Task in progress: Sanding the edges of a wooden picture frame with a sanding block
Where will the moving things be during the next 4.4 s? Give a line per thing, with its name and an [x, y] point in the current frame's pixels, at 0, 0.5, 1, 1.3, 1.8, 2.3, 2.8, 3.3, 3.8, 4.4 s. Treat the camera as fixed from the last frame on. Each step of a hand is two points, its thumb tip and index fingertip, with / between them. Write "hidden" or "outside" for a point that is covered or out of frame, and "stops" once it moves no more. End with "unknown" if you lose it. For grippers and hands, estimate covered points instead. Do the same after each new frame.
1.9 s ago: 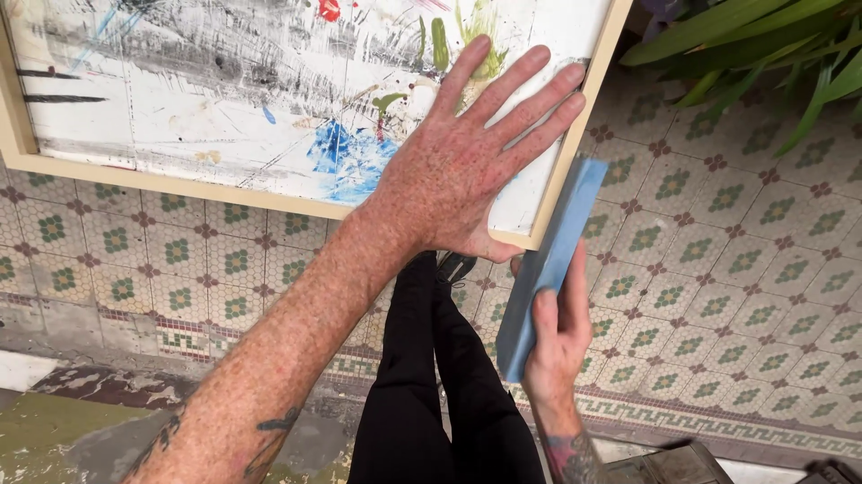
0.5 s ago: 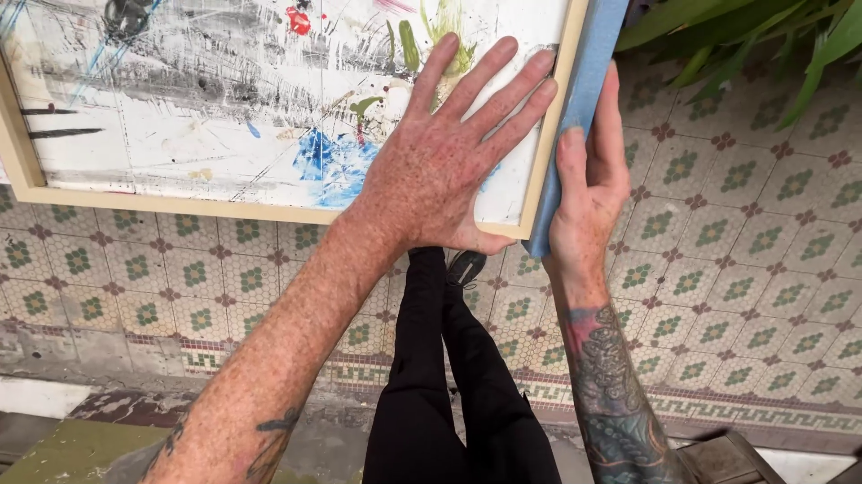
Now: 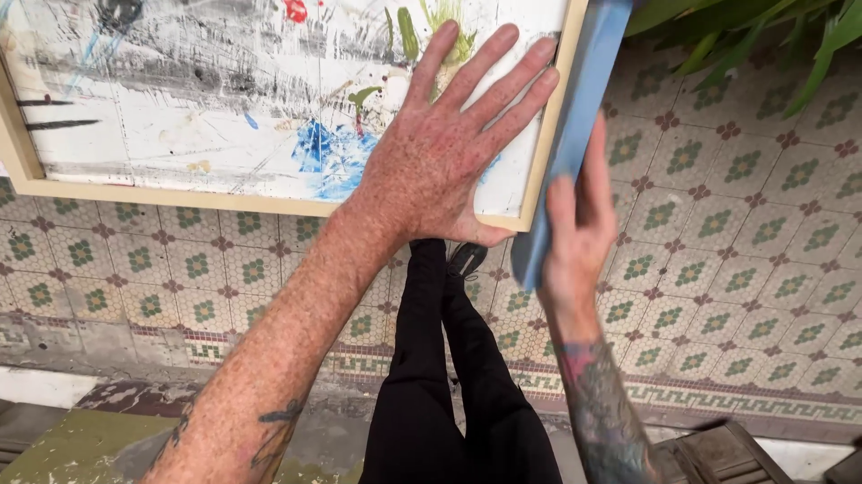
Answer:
blue sanding block: [574, 134] [542, 248] [554, 199] [535, 260] [544, 230] [516, 392] [537, 374] [544, 267] [577, 125] hidden
light wooden picture frame: [285, 54] [272, 33] [281, 46] [278, 30] [286, 38] [355, 9] [396, 30] [399, 26] [272, 21] outside
left hand: [508, 236]/[555, 75] [506, 246]/[554, 80] [508, 240]/[555, 83] [515, 249]/[553, 83] [506, 241]/[553, 85] [534, 256]/[568, 132] [523, 245]/[516, 243] [515, 239]/[549, 143] [498, 250]/[541, 120] [489, 244]/[531, 121]
right hand: [557, 179]/[600, 126] [538, 268]/[572, 222] [544, 223]/[587, 174] [530, 280]/[564, 235] [537, 252]/[573, 207] [520, 401]/[533, 365] [537, 390]/[556, 353] [549, 289]/[566, 242] [564, 154]/[614, 96] unknown

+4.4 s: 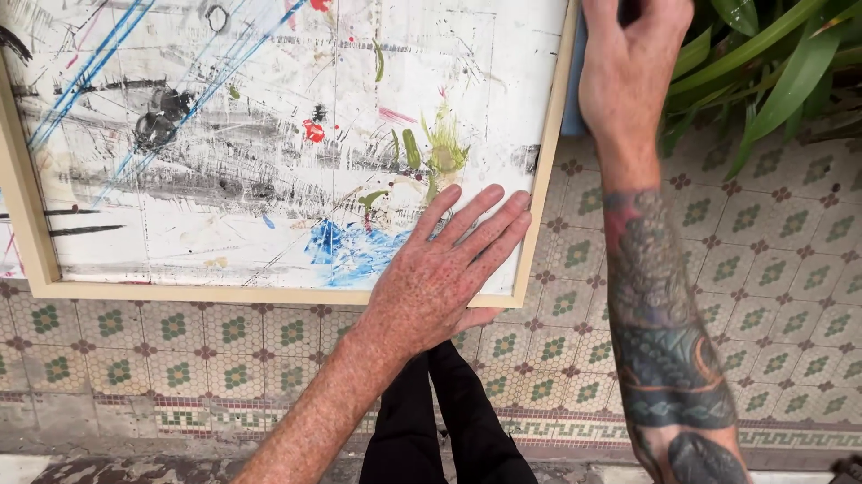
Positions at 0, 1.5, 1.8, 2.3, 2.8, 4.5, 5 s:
blue sanding block: hidden outside [555, 220] [534, 277] [516, 351] hidden [632, 61]
light wooden picture frame: [283, 108] [288, 64] [284, 64] [281, 64] [303, 41] [417, 210] [361, 89]
left hand: [491, 314]/[529, 213] [489, 324]/[532, 221] [492, 319]/[529, 218] [487, 321]/[515, 229] [512, 316]/[517, 220] [227, 13]/outside [152, 114]/[133, 91]

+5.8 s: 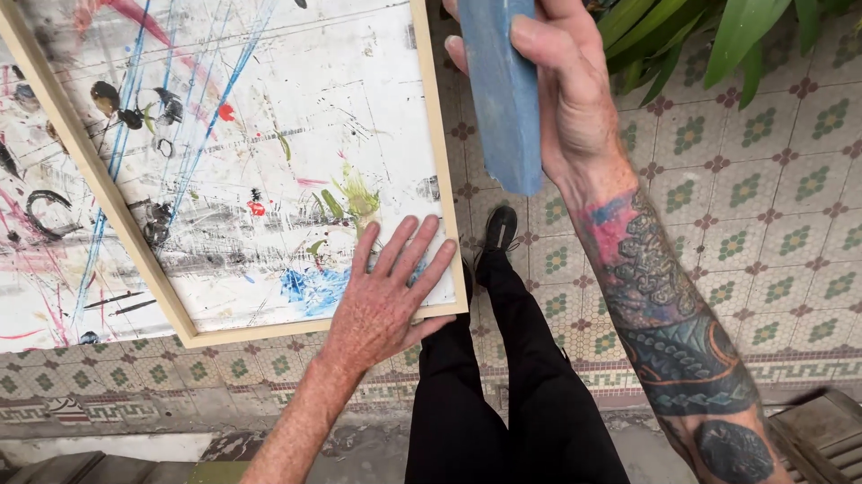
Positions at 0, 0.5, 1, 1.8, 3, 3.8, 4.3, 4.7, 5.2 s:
blue sanding block: [501, 74] [465, 237] [471, 271] [467, 263] [533, 311] [512, 287] [533, 292] [513, 282] [535, 289]
light wooden picture frame: [256, 141] [264, 160] [278, 232] [279, 227] [269, 229] [270, 224] [269, 212] stops
left hand: [464, 328]/[453, 245] [443, 322]/[449, 232] [431, 315]/[437, 222] [428, 313]/[435, 225] [429, 320]/[441, 223] [433, 318]/[443, 226] [429, 321]/[445, 225] [430, 319]/[445, 226] [513, 380]/[485, 321]
right hand: [512, 47]/outside [463, 237]/[478, 176] [468, 281]/[491, 228] [462, 280]/[488, 229] [523, 317]/[530, 259] [523, 273]/[499, 250] [511, 295]/[513, 258] [523, 272]/[492, 261] [544, 303]/[528, 265]

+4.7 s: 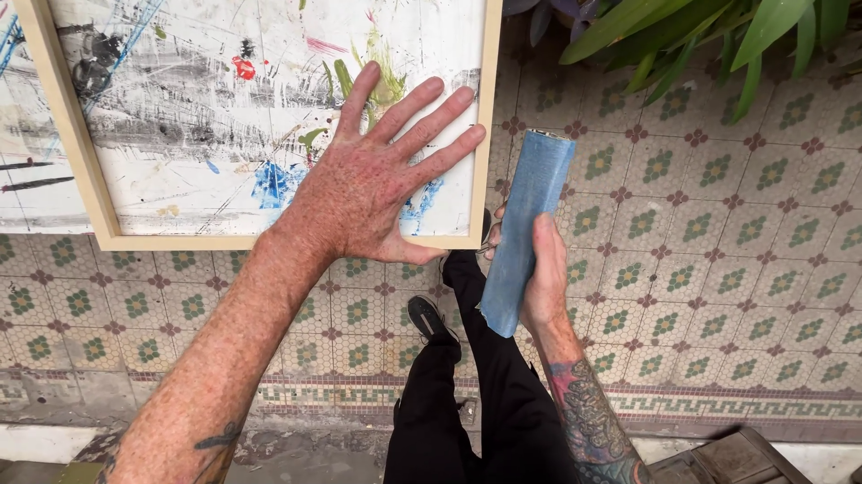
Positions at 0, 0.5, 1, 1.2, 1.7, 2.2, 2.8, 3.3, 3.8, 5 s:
blue sanding block: [527, 233] [555, 238] [553, 270] [548, 274] [502, 229] [495, 221] [484, 260] [489, 138] [496, 86] [480, 109]
light wooden picture frame: [269, 74] [273, 71] [273, 71] [273, 71] [273, 71] [278, 83] [261, 41] [269, 29] [289, 34] [288, 41]
left hand: [435, 259]/[483, 131] [537, 323]/[519, 246] [547, 333]/[525, 275] [542, 335]/[529, 278] [472, 295]/[460, 235] [462, 261]/[487, 126] [461, 258]/[470, 119] [469, 256]/[470, 120] [467, 264]/[466, 121] [464, 264]/[463, 124]
right hand: [544, 218]/[503, 211] [569, 249]/[546, 216] [569, 277]/[534, 235] [564, 282]/[533, 237] [515, 227]/[526, 190] [490, 229]/[514, 178] [482, 253]/[506, 203] [486, 167]/[508, 113] [485, 98]/[515, 38] [474, 150]/[507, 94]

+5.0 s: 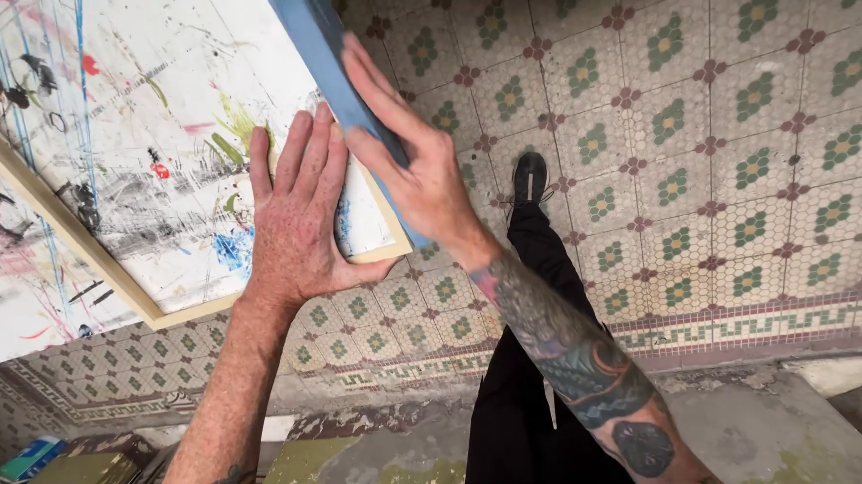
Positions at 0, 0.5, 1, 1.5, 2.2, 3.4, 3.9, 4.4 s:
blue sanding block: [347, 108] [360, 91] [401, 186] [429, 259] [402, 191] [403, 168] [423, 243] [413, 212]
light wooden picture frame: [162, 128] [160, 120] [189, 160] [197, 181] [193, 181] [174, 154] [160, 134] [176, 120]
left hand: [401, 263]/[343, 129] [407, 258]/[346, 121] [403, 246]/[336, 115] [399, 251]/[325, 115] [400, 254]/[327, 119] [412, 249]/[341, 117] [401, 256]/[344, 119] [402, 258]/[341, 122]
right hand: [365, 149]/[367, 80] [357, 114]/[359, 35] [396, 206]/[412, 130] [412, 253]/[441, 183] [378, 207]/[418, 126] [391, 186]/[419, 113] [420, 248]/[425, 191] [410, 232]/[414, 178]

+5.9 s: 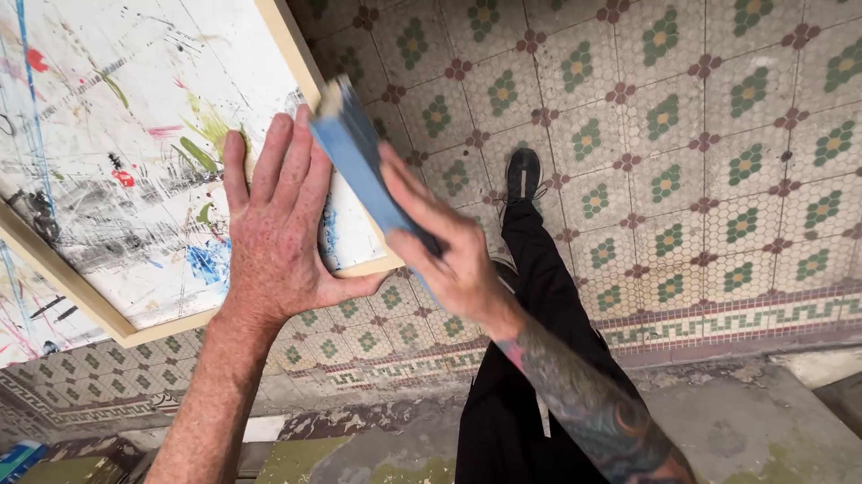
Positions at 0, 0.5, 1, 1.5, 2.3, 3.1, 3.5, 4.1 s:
blue sanding block: [377, 186] [415, 266] [401, 235] [337, 130] [376, 187] [419, 284] [406, 271] [339, 116]
light wooden picture frame: [141, 141] [129, 135] [127, 141] [138, 154] [117, 140] [105, 139] [87, 104] [56, 39]
left hand: [391, 283]/[324, 141] [392, 283]/[324, 138] [392, 281]/[325, 141] [393, 279]/[322, 140] [393, 279]/[323, 133] [390, 282]/[320, 139] [385, 286]/[320, 143] [390, 279]/[335, 158]
right hand: [392, 229]/[395, 172] [417, 277]/[419, 231] [406, 263]/[410, 212] [368, 190]/[368, 125] [397, 231]/[400, 178] [417, 292]/[422, 239] [405, 279]/[405, 209] [348, 156]/[348, 76]

